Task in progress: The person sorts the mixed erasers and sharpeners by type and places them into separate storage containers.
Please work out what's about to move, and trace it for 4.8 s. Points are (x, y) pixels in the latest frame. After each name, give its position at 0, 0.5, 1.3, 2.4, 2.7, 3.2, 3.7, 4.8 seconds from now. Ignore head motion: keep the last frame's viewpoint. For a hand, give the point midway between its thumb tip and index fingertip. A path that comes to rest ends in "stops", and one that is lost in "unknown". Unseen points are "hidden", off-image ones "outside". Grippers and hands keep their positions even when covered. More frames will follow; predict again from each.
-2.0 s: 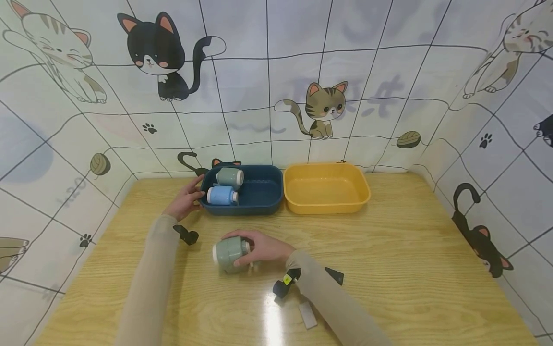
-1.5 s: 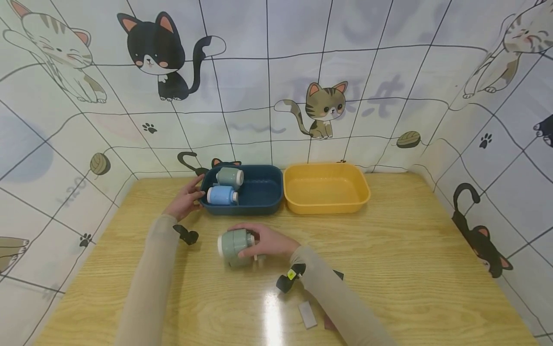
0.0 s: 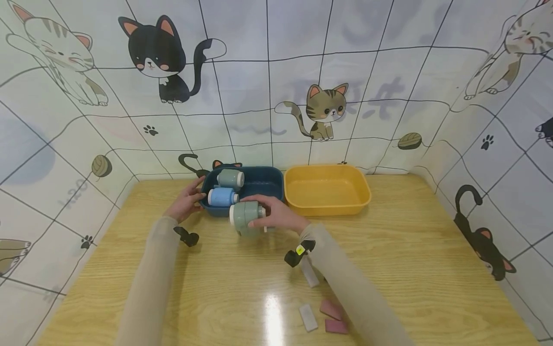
large green crank pencil sharpener: (247, 217) (249, 205) (254, 195) (259, 180) (259, 181) (260, 184) stops
right hand: (248, 213) (250, 201) (256, 188) (259, 173) (260, 175) (262, 179) (263, 177) (276, 183)

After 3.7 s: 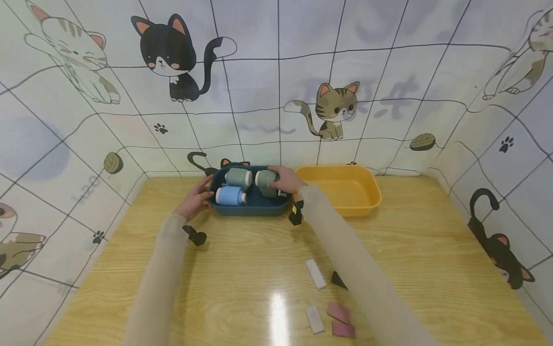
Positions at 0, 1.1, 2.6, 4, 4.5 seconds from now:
right hand: (271, 176) (284, 183) (327, 214) (342, 281) (340, 280)

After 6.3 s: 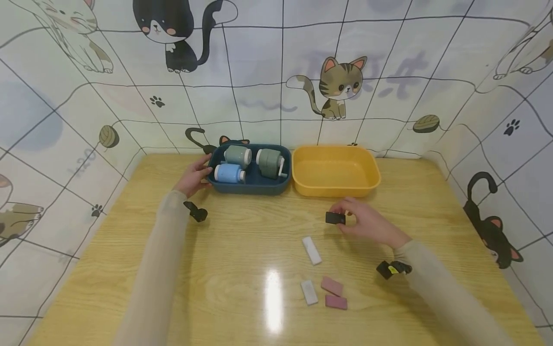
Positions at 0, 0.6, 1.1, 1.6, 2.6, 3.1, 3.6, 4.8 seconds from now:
black eraser: (335, 218) (338, 200) (335, 190) (335, 178) (333, 152) (341, 152) (343, 168) hidden
right hand: (338, 221) (341, 203) (338, 191) (338, 181) (338, 154) (346, 154) (348, 163) (333, 168)

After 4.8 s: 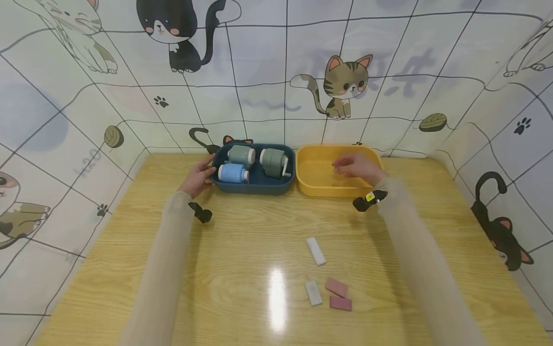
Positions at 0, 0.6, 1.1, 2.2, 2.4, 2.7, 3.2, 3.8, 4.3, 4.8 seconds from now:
long white eraser: (316, 251) (316, 251) (316, 251) (316, 251) (316, 251) (316, 251) (317, 251) (319, 252) (317, 241) (323, 216)
right hand: (338, 168) (335, 176) (332, 196) (318, 252) (317, 253) (319, 253) (320, 252) (321, 253) (322, 242) (328, 218)

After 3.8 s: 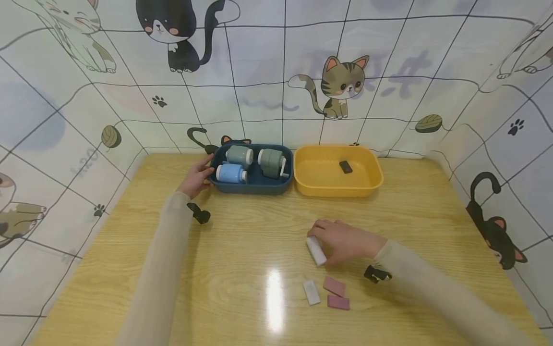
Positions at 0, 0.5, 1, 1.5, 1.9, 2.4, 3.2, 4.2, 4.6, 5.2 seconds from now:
long white eraser: (316, 251) (315, 241) (321, 215) (320, 189) (315, 171) (320, 158) (322, 160) (319, 169) stops
right hand: (319, 252) (320, 241) (326, 217) (324, 191) (319, 175) (323, 159) (333, 164) (332, 160) (330, 163) (328, 186)

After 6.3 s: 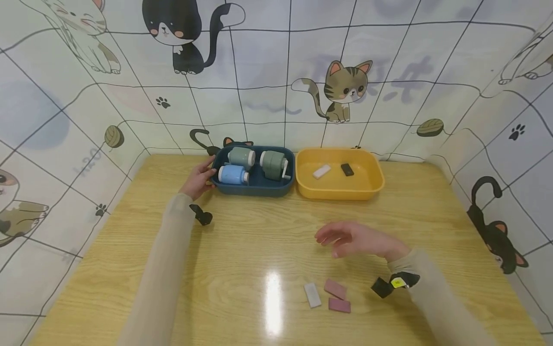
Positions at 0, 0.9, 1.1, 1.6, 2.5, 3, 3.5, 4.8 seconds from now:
short white eraser: (313, 295) (313, 295) (313, 295) (312, 292) (316, 263) (316, 242) (326, 223) (337, 181)
right hand: (328, 245) (317, 283) (320, 293) (315, 296) (320, 265) (320, 243) (330, 224) (341, 182)

